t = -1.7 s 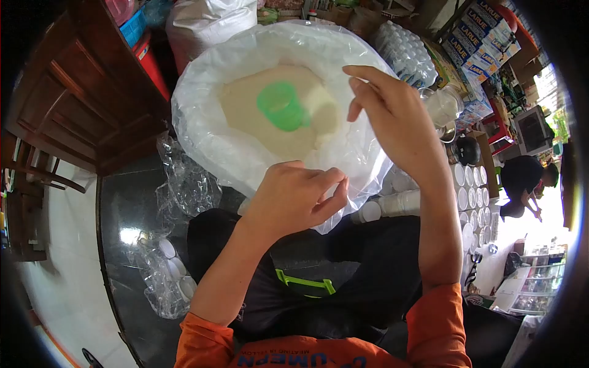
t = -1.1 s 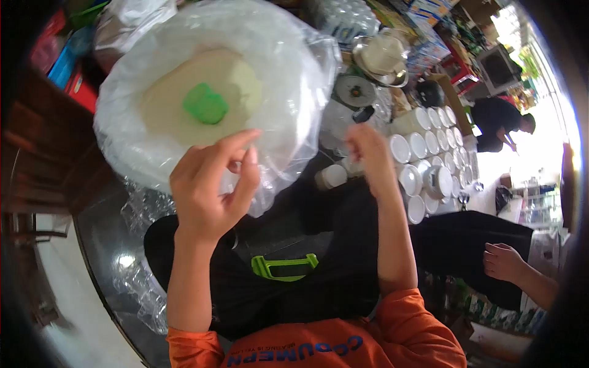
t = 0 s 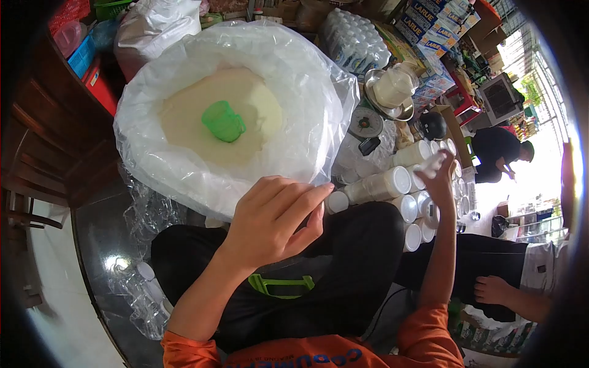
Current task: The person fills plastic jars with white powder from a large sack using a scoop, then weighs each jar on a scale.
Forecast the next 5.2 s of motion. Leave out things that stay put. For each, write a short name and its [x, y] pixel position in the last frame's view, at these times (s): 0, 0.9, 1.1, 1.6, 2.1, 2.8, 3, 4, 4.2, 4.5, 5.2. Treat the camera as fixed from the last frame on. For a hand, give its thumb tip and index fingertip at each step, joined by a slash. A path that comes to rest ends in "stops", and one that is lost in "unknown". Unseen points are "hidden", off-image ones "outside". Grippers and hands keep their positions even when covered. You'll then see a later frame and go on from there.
clear plastic jar: [397, 86] [397, 86] [397, 86] [389, 86] [405, 73] [52, 266] [52, 257] [114, 187] [122, 186] [140, 196] [171, 166]
white jar lid: [433, 166] [402, 69] [402, 71] [399, 72] [431, 55] [119, 99] [123, 95] [207, 54] [212, 64] [225, 71] [259, 80]
left hand: [310, 207]/[326, 187] [299, 197]/[314, 160] [298, 197]/[314, 160] [298, 194]/[313, 158] [306, 198]/[311, 161] [119, 182]/[172, 116] [104, 182]/[167, 116] [112, 176]/[169, 112] [112, 169]/[177, 117] [123, 164]/[194, 124] [138, 163]/[185, 121]
right hand: [418, 169]/[440, 149] [397, 70]/[411, 62] [394, 73]/[408, 66] [388, 80]/[407, 66] [407, 72]/[421, 41] [97, 199]/[98, 75] [77, 205]/[75, 95] [66, 173]/[79, 74] [72, 200]/[64, 100] [78, 267]/[74, 123] [122, 164]/[170, 21]

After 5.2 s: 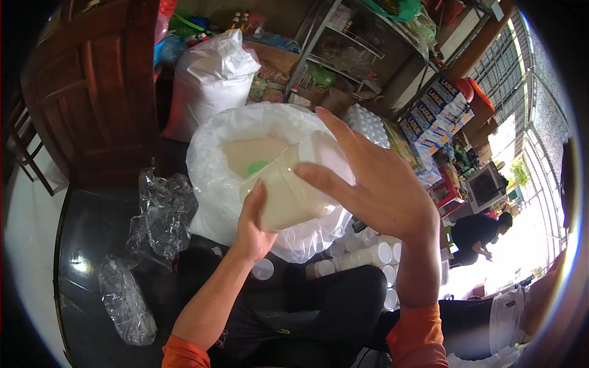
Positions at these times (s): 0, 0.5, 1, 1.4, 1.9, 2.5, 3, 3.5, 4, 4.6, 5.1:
clear plastic jar: [290, 189] [292, 200] [288, 199] [316, 223] [386, 248] [379, 237] [376, 255] [358, 266] [369, 251] hidden hidden
white jar lid: [331, 161] [325, 187] [326, 188] [351, 219] [411, 251] [383, 235] [377, 253] [361, 265] [371, 250] hidden hidden
left hand: [245, 179]/[280, 167] [260, 179]/[301, 177] [263, 189]/[290, 174] [292, 202]/[321, 201] [313, 260]/[327, 247] [318, 254]/[327, 253] [309, 256]/[324, 254] [309, 255]/[321, 251] [315, 254]/[326, 250] [101, 312]/[103, 313] [139, 327]/[130, 319]
right hand: [307, 175]/[327, 120] [316, 210]/[320, 150] [322, 202]/[332, 150] [350, 243]/[365, 175] [394, 256]/[419, 226] [334, 262]/[356, 256] [317, 295]/[338, 291] [324, 288]/[321, 288] [355, 293]/[354, 291] [321, 244]/[325, 230] [141, 325]/[128, 315]

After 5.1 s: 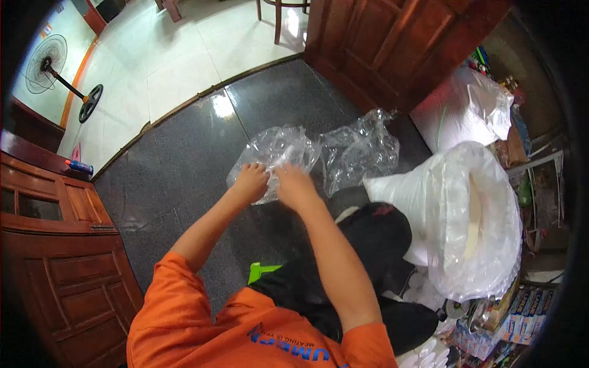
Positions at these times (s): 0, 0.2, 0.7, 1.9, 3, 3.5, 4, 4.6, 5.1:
green plastic scoop cup: [463, 218] [463, 218] [463, 218] [463, 218] [463, 218] [463, 218] [463, 218] [460, 208] [460, 198]
clear plastic jar: hidden hidden hidden [257, 144] [418, 315] [484, 214] [468, 186] [458, 181] [458, 180]
white jar lid: hidden hidden hidden [270, 140] [436, 341] [426, 353] hidden hidden hidden
clear plastic bag of empty jars: [274, 161] [271, 161] [267, 156] [287, 162] stops
left hand: [264, 185]/[265, 174] [241, 176]/[232, 158] [271, 159]/[270, 153] [252, 172]/[252, 118] [398, 339]/[431, 291] [473, 252]/[490, 182] [462, 216]/[468, 158] [454, 212]/[458, 152] [453, 209]/[456, 151]
right hand: [280, 189]/[279, 171] [281, 201]/[275, 182] [279, 193]/[278, 185] [279, 163]/[295, 147] [413, 352]/[454, 329] [422, 353]/[426, 363] [491, 293]/[498, 285] [462, 209]/[461, 221] [451, 205]/[451, 207]

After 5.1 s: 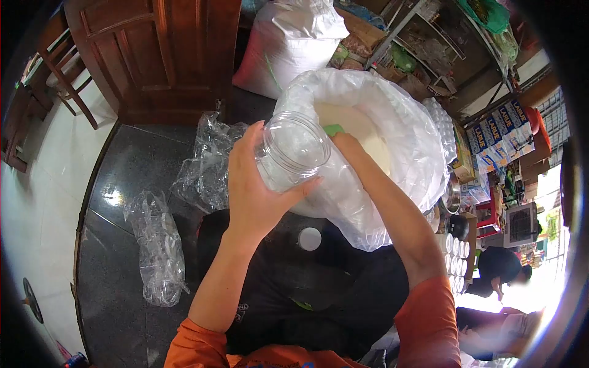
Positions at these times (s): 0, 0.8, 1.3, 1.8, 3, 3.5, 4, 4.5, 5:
green plastic scoop cup: [333, 132] [394, 137] [422, 129] [411, 95] hidden [340, 144] [411, 140] [410, 106] [406, 83]
clear plastic jar: [291, 151] [374, 102] [385, 126] [365, 112] [332, 80] [340, 86] [353, 98] [375, 114] [363, 106]
left hand: [312, 183]/[261, 124] [372, 132]/[375, 67] [381, 150]/[396, 100] [383, 138]/[362, 78] [356, 107]/[308, 51] [359, 113]/[316, 53] [361, 125]/[337, 61] [380, 144]/[362, 84] [386, 134]/[342, 72]
right hand: [329, 145]/[332, 146] [408, 143]/[403, 154] [435, 138]/[431, 146] [412, 128]/[415, 117] [333, 133]/[333, 131] [344, 148]/[344, 155] [431, 151]/[426, 164] [423, 116]/[425, 117] [428, 112]/[431, 110]

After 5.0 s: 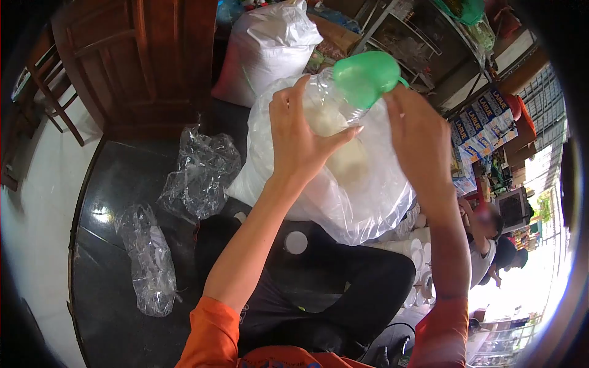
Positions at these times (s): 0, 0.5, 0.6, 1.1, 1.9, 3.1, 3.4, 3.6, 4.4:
green plastic scoop cup: [366, 79] [349, 115] [345, 122] [319, 153] [380, 104] [355, 130] [329, 137] [332, 132] [351, 141]
clear plastic jar: [329, 106] [306, 93] [309, 93] [311, 93] [335, 116] [317, 95] [313, 91] stops
left hand: [354, 130]/[307, 76] [332, 114]/[283, 67] [333, 114]/[284, 67] [333, 117]/[285, 68] [348, 142]/[330, 87] [339, 119]/[293, 72] [337, 115]/[287, 67] [334, 114]/[287, 68] [331, 118]/[287, 69]
right hand: [392, 104]/[396, 103] [335, 130]/[338, 130] [326, 132]/[328, 132] [321, 150]/[323, 157] [403, 114]/[403, 120] [376, 135]/[377, 137] [342, 131]/[343, 133] [332, 138]/[332, 137] [372, 143]/[370, 158]

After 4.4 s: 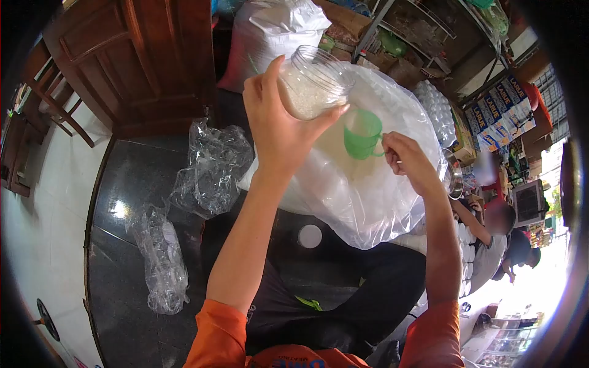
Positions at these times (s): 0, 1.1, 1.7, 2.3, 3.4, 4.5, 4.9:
green plastic scoop cup: [363, 134] [343, 143] [343, 143] [343, 143] [332, 141] stops
clear plastic jar: [313, 85] [436, 196] [472, 174] [453, 169] [457, 169] stops
left hand: [338, 111]/[283, 58] [437, 236]/[432, 151] [420, 224]/[430, 201] [411, 229]/[420, 207] [365, 212]/[363, 195] [354, 191]/[351, 181] [350, 192]/[349, 182]
right hand: [386, 137]/[384, 152] [431, 232]/[461, 172] [473, 167]/[488, 174] [454, 160]/[477, 171] [335, 155]/[346, 139] [340, 149]/[347, 138] [337, 141]/[337, 150]

